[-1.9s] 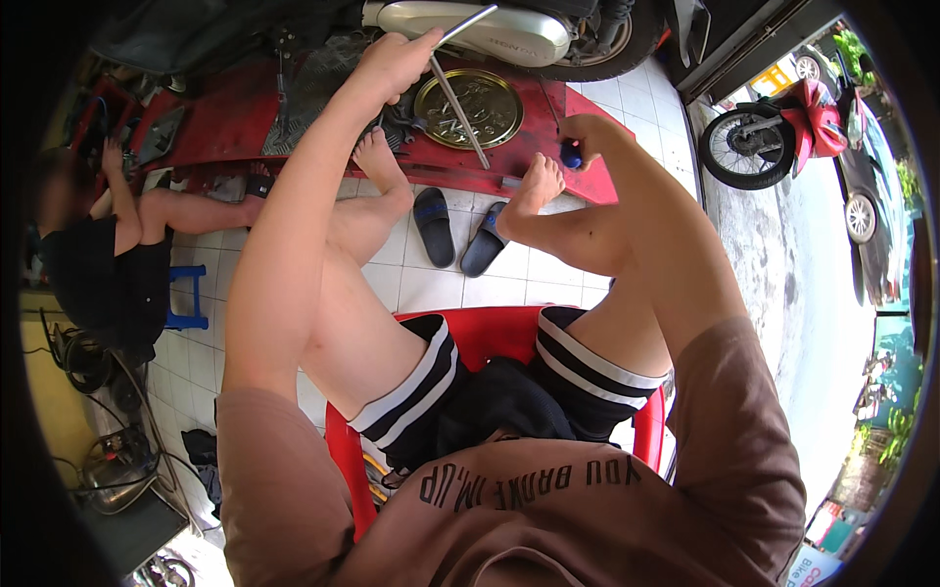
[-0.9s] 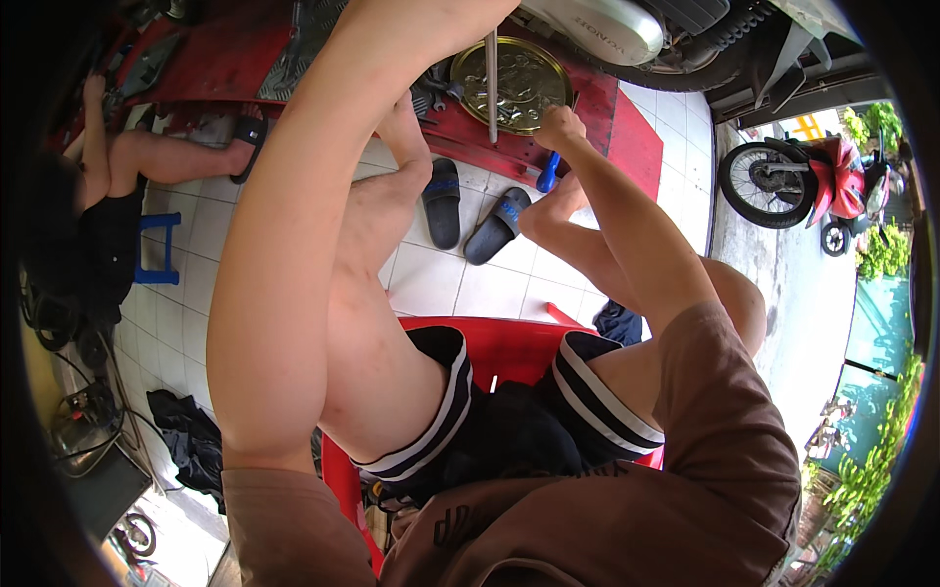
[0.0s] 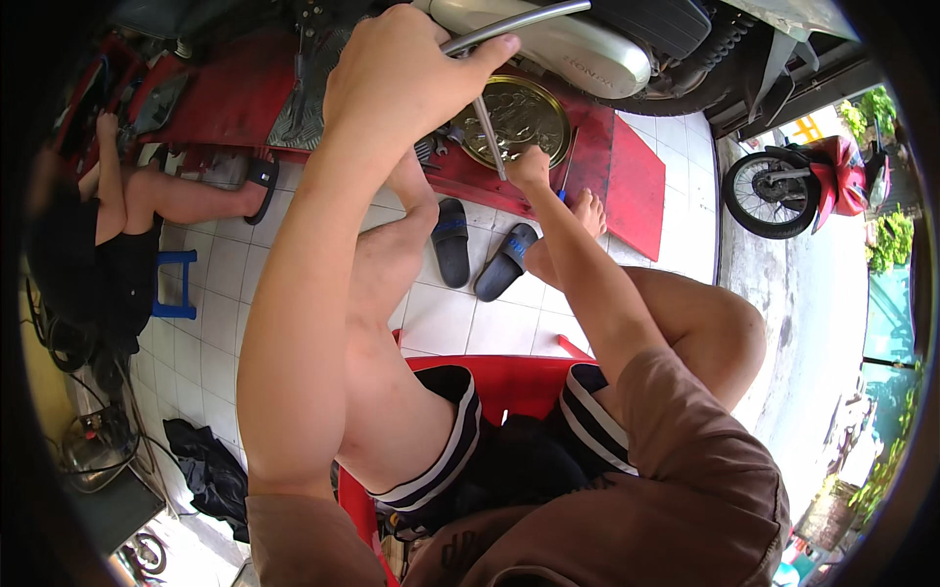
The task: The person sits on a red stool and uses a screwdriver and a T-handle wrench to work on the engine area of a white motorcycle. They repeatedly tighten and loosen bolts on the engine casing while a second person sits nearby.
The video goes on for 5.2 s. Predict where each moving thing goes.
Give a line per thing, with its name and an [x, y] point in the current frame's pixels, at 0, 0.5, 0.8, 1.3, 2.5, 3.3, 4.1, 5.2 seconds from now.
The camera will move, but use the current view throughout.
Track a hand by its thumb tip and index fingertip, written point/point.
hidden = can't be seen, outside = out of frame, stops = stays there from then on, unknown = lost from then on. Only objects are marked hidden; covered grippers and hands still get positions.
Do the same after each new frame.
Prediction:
steel T-handle wrench: [482, 114] [501, 97] [517, 89] [529, 101] [633, 186] [643, 192] [677, 153] [665, 168]
small metal bolt: hidden [581, 167] [612, 159] [614, 164] hidden hidden hidden hidden
left hand: [514, 51]/[436, 87] [449, 22]/[412, 59] [443, 13]/[409, 56] [466, 32]/[423, 64] [615, 266]/[604, 256] [636, 267]/[632, 260] [670, 223]/[664, 212] [605, 222]/[582, 189]
right hand: [512, 162]/[512, 156] [590, 165]/[578, 155] [616, 160]/[600, 145] [620, 163]/[614, 151] [645, 76]/[643, 68] [644, 72]/[642, 67] [613, 184]/[595, 164] [667, 261]/[671, 253]

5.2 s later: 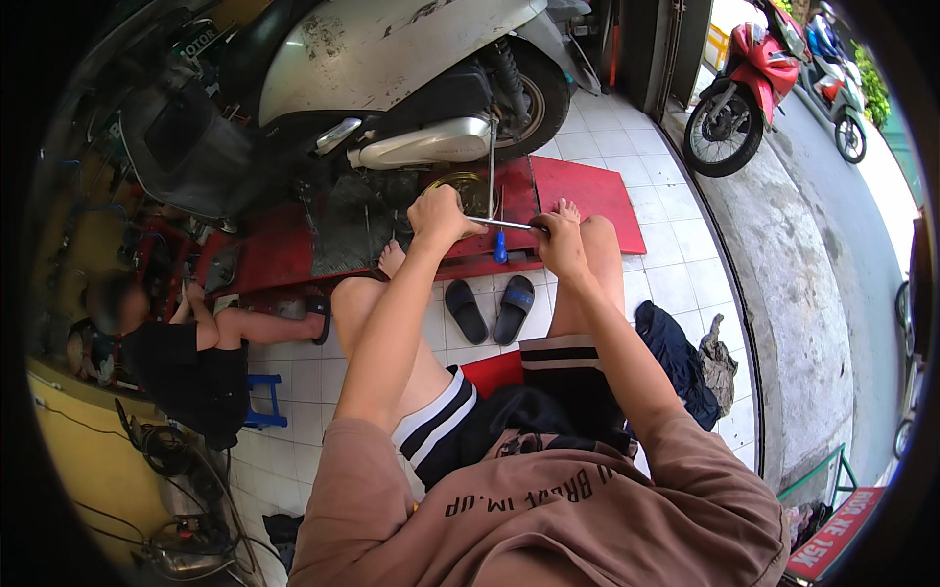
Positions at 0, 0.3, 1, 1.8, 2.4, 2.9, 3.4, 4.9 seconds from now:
left hand: [479, 227]/[456, 217] [452, 204]/[450, 205] [506, 231]/[497, 212] [510, 258]/[495, 224] [490, 249]/[466, 223] [493, 245]/[458, 219] [491, 249]/[455, 219] [503, 245]/[469, 213]
right hand: [537, 227]/[536, 220] [522, 228]/[524, 226] [473, 218]/[474, 223] [473, 193]/[480, 205] [478, 187]/[475, 195] [480, 179]/[474, 190] stops

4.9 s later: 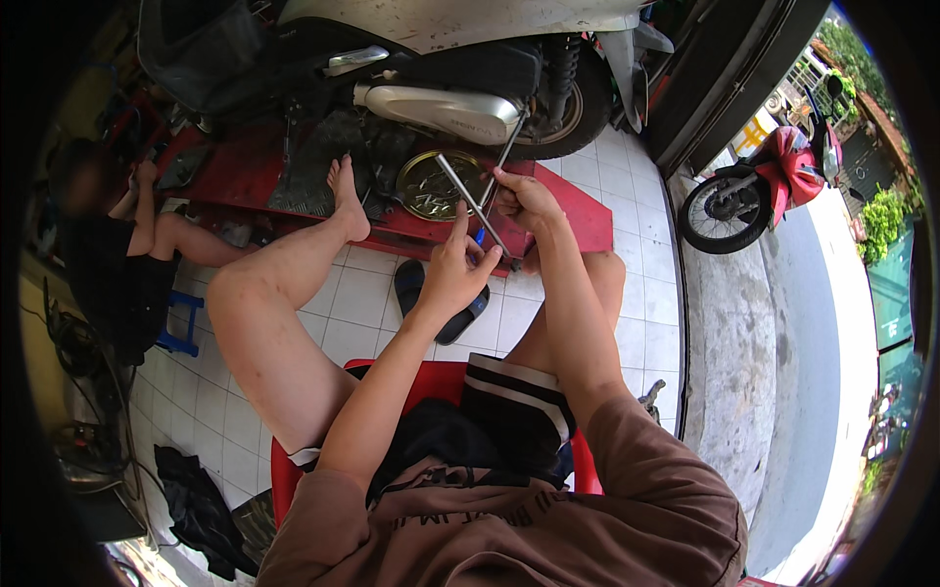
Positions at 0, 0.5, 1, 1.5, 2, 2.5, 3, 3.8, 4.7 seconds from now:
steel T-handle wrench: [501, 161] [494, 168] [496, 162] [496, 165] [499, 164] [501, 164] [501, 160] [491, 171] [475, 222]
left hand: [493, 252]/[468, 203] [498, 257]/[498, 242] [481, 193]/[480, 182] [480, 237]/[458, 205] [492, 237]/[460, 190] [481, 223]/[483, 215] [471, 201]/[490, 213] [482, 235]/[469, 223] [427, 213]/[432, 206]
right hand: [497, 168]/[484, 178] [491, 177]/[498, 188] [478, 192]/[481, 204] [481, 183]/[477, 193] [489, 176]/[486, 185] [488, 176]/[489, 189] [480, 174]/[477, 187] [474, 184]/[474, 196] [485, 242]/[491, 249]

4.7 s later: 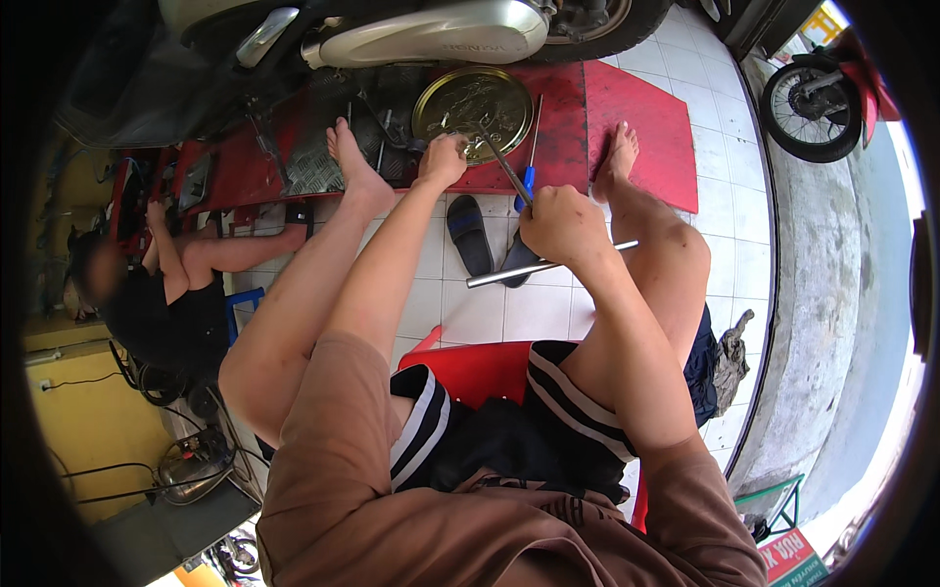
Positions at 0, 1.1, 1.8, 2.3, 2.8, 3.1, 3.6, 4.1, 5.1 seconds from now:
steel T-handle wrench: [514, 182] [509, 191] [509, 198] [496, 191] [470, 167] [462, 150] [471, 117] [471, 122] [468, 126]
small metal bolt: hidden hidden hidden [444, 139] [410, 93] [392, 39] [420, 1] hidden hidden
left hand: [461, 153]/[466, 142] [463, 153]/[465, 145] [459, 155]/[464, 146] [447, 145]/[454, 139] [414, 108]/[416, 96] [401, 67]/[404, 48] [432, 33]/[428, 4] [438, 23]/outside [436, 21]/outside
right hand: [532, 211]/[542, 213] [534, 212]/[542, 215] [528, 213]/[540, 214] [516, 209]/[529, 210] [496, 211]/[510, 214] [489, 219]/[505, 230] [467, 167]/[473, 187] [439, 154]/[437, 174] [437, 160]/[438, 182]

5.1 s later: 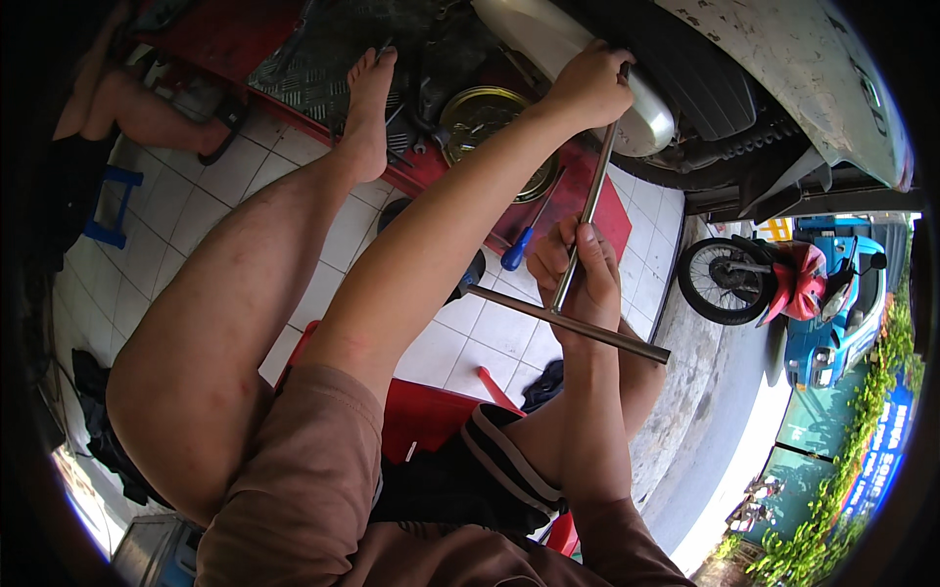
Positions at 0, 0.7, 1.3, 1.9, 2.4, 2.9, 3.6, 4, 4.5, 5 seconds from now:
steel T-handle wrench: [593, 195] [597, 187] [597, 159] [574, 134] [605, 160] [615, 150] [612, 142] [612, 146] [608, 147] [622, 156]
left hand: [616, 76]/[632, 62] [615, 72]/[621, 53] [485, 242]/[470, 261] [450, 128]/[454, 128] [595, 261]/[618, 219] [519, 311]/[543, 251] [518, 280]/[532, 187] [538, 283]/[524, 212] [569, 324]/[595, 242] [575, 328]/[643, 241]
right hand: [589, 222]/[567, 239] [602, 212]/[577, 225] [595, 170]/[577, 183] [553, 197]/[516, 175] [541, 183]/[511, 177] [597, 165]/[545, 152] [595, 151]/[558, 147] [601, 135]/[557, 132] [595, 132]/[550, 121] [614, 147]/[571, 133]

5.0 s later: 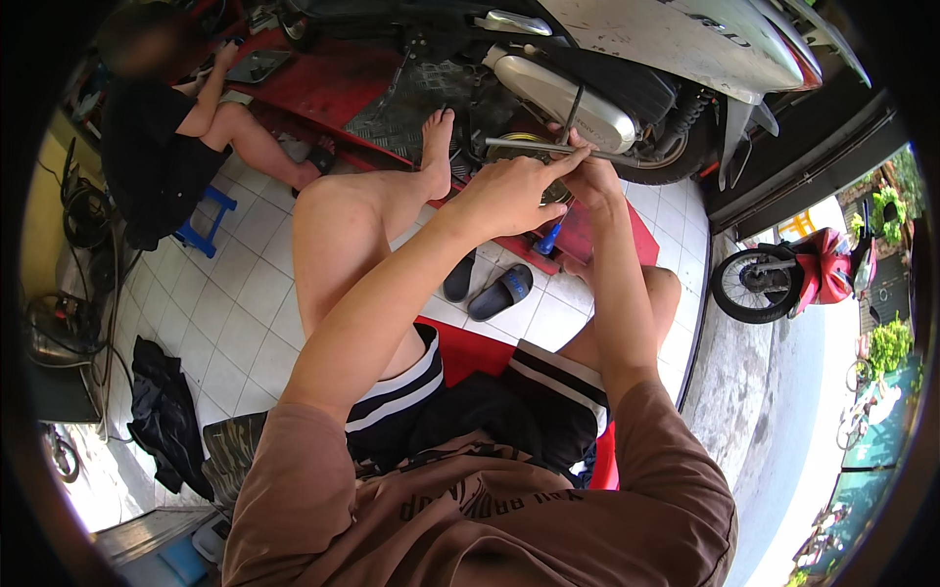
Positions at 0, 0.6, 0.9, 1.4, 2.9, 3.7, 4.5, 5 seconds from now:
steel T-handle wrench: [567, 123] [565, 124] [569, 118] [561, 125] [559, 121] [552, 117] [571, 137] [547, 167]
left hand: [559, 204]/[578, 149] [551, 216]/[570, 160] [562, 191]/[559, 125] [550, 213]/[563, 166] [546, 197]/[545, 164] [528, 156]/[530, 123] [557, 182]/[558, 169] [513, 178]/[512, 172]
right hand: [573, 128]/[550, 128] [567, 132]/[545, 130] [569, 131]/[544, 129] [563, 127]/[540, 128] [607, 119]/[547, 128] [592, 121]/[541, 131] [556, 158]/[538, 158] [520, 196]/[508, 209]

